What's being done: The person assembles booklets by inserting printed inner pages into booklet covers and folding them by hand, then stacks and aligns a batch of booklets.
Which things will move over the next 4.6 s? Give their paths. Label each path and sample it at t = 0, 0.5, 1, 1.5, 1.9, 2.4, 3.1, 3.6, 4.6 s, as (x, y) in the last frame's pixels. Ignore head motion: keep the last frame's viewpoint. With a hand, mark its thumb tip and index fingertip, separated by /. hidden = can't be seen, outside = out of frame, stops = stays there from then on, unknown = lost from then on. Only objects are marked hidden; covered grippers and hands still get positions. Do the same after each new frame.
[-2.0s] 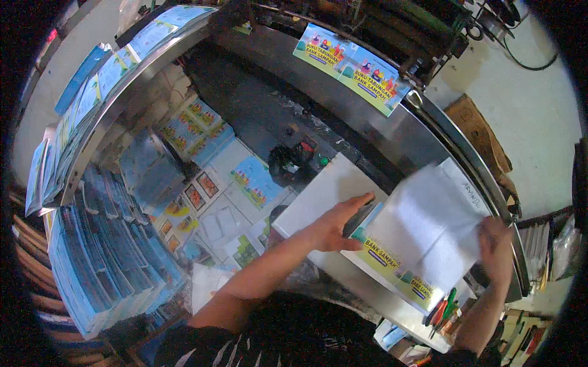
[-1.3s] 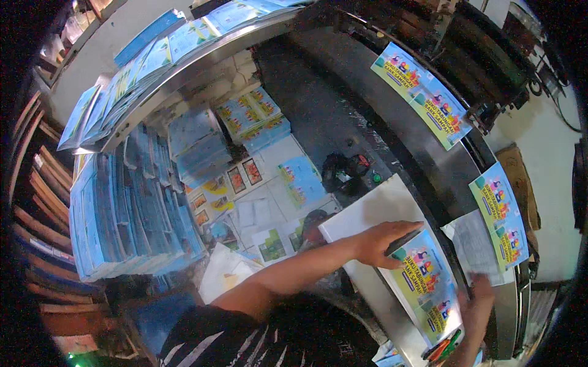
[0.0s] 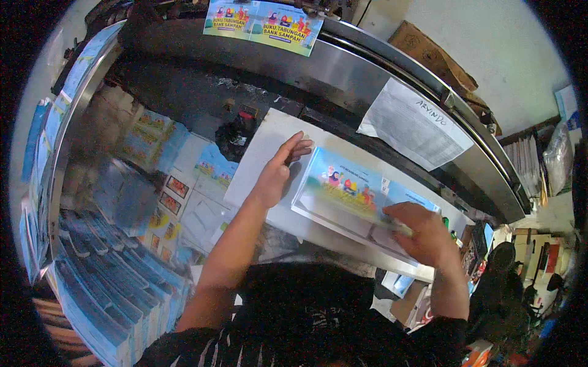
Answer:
stack of colorful booklets: (363, 216) (369, 197) (369, 203) (369, 211) (366, 205) stops
blue and yellow booklet: (363, 193) (368, 198) (369, 203) (369, 211) (367, 210) (382, 193) (382, 195) (378, 192) (419, 88)
left hand: (284, 168)/(302, 134) (313, 189)/(311, 146) (312, 188)/(314, 147) (311, 184)/(315, 144) (303, 181)/(312, 144) (313, 194)/(311, 145) (314, 192)/(312, 146) (313, 189)/(313, 146) (311, 185)/(312, 146)
right hand: (395, 231)/(393, 209) (396, 207)/(399, 154) (388, 189)/(386, 176) (365, 257)/(367, 231) (373, 245)/(375, 211) (416, 161)/(416, 148) (419, 168)/(413, 151) (419, 174)/(416, 153) (373, 248)/(382, 205)

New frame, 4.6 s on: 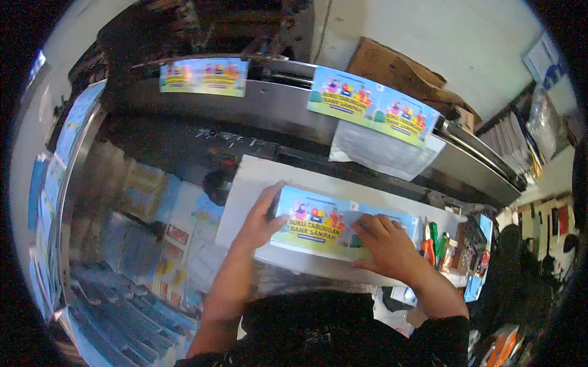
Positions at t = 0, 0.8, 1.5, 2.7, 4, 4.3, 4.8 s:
blue and yellow booklet: (344, 228) (367, 116) (360, 104) (360, 104) hidden hidden hidden
blue and yellow booklet: hidden (337, 226) (337, 226) (369, 103) (223, 79) (223, 79) hidden
blue and yellow booklet: hidden hidden hidden (342, 224) (373, 101) (223, 78) (223, 78)
left hand: (288, 220)/(284, 184) (297, 227)/(285, 183) (297, 224)/(287, 182) (295, 221)/(286, 181) (277, 213)/(281, 179) (274, 213)/(278, 179) (282, 215)/(280, 180)
right hand: (358, 266)/(358, 225) (435, 123)/(429, 110) (362, 262)/(359, 222) (392, 158)/(384, 143) (403, 144)/(391, 129) (359, 265)/(357, 229) (404, 200)/(401, 190)

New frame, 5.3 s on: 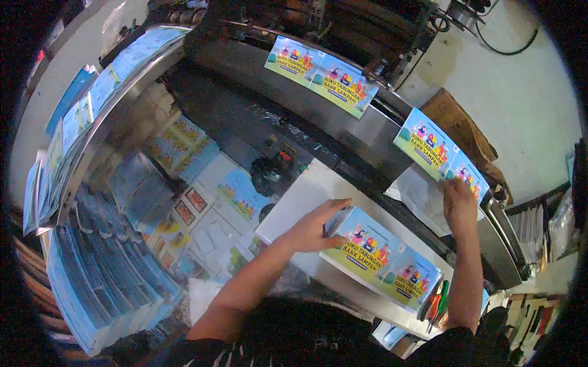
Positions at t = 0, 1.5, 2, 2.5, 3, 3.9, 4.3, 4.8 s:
blue and yellow booklet: (441, 154) (321, 77) (321, 77) hidden hidden hidden hidden hidden
blue and yellow booklet: (381, 259) (439, 154) (286, 69) (286, 69) (286, 69) (286, 69) (286, 69) hidden
blue and yellow booklet: hidden (378, 253) (378, 253) (378, 253) (381, 250) (318, 74) stops
blue and yellow booklet: hidden hidden hidden hidden hidden (375, 255) (379, 254) (463, 138)
left hand: (344, 243)/(347, 200) (344, 241)/(349, 202) (346, 237)/(349, 200) (349, 229)/(352, 196) (345, 226)/(353, 195) (346, 230)/(352, 203) (334, 222)/(342, 193) (340, 234)/(344, 198)
right hand: (448, 197)/(447, 186) (447, 198)/(444, 184) (381, 295)/(389, 261) (382, 290)/(393, 256) (409, 281)/(409, 256) (402, 282)/(412, 253) (387, 294)/(395, 265) (498, 179)/(500, 160)

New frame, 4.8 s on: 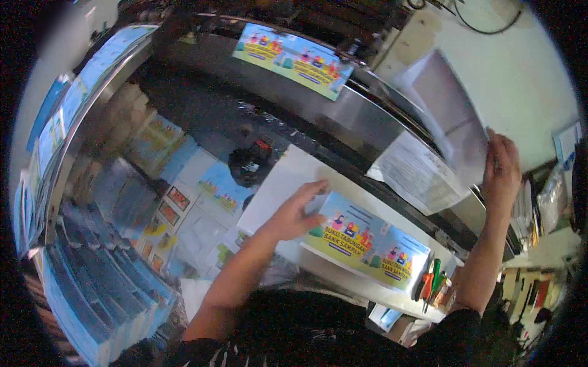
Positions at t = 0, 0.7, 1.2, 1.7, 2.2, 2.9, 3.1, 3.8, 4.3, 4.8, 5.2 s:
blue and yellow booklet: (446, 115) (291, 61) (291, 61) (291, 61) (291, 61) hidden hidden hidden hidden hidden hidden
blue and yellow booklet: (366, 242) (366, 242) (352, 236) (467, 105) (280, 58) (280, 58) (280, 58) (280, 58) hidden hidden hidden
blue and yellow booklet: hidden hidden hidden (365, 237) (365, 237) (450, 129) (444, 108) (289, 59) stops
blue and yellow booklet: hidden hidden hidden hidden hidden (365, 242) (365, 242) (353, 238) (466, 75) (291, 60) (291, 60)
left hand: (323, 219)/(324, 182) (337, 225)/(335, 182) (320, 215)/(324, 183) (318, 215)/(322, 182) (322, 216)/(323, 182) (331, 218)/(330, 180) (335, 220)/(333, 180) (332, 220)/(330, 182) (329, 220)/(328, 182) (328, 214)/(330, 180) (324, 214)/(329, 184)
right hand: (484, 155)/(485, 136) (382, 268)/(382, 240) (382, 277)/(382, 249) (487, 158)/(485, 136) (375, 273)/(382, 239) (486, 158)/(486, 142) (460, 149)/(458, 132) (378, 273)/(378, 243) (482, 142)/(481, 121) (394, 252)/(399, 224) (370, 280)/(378, 248)

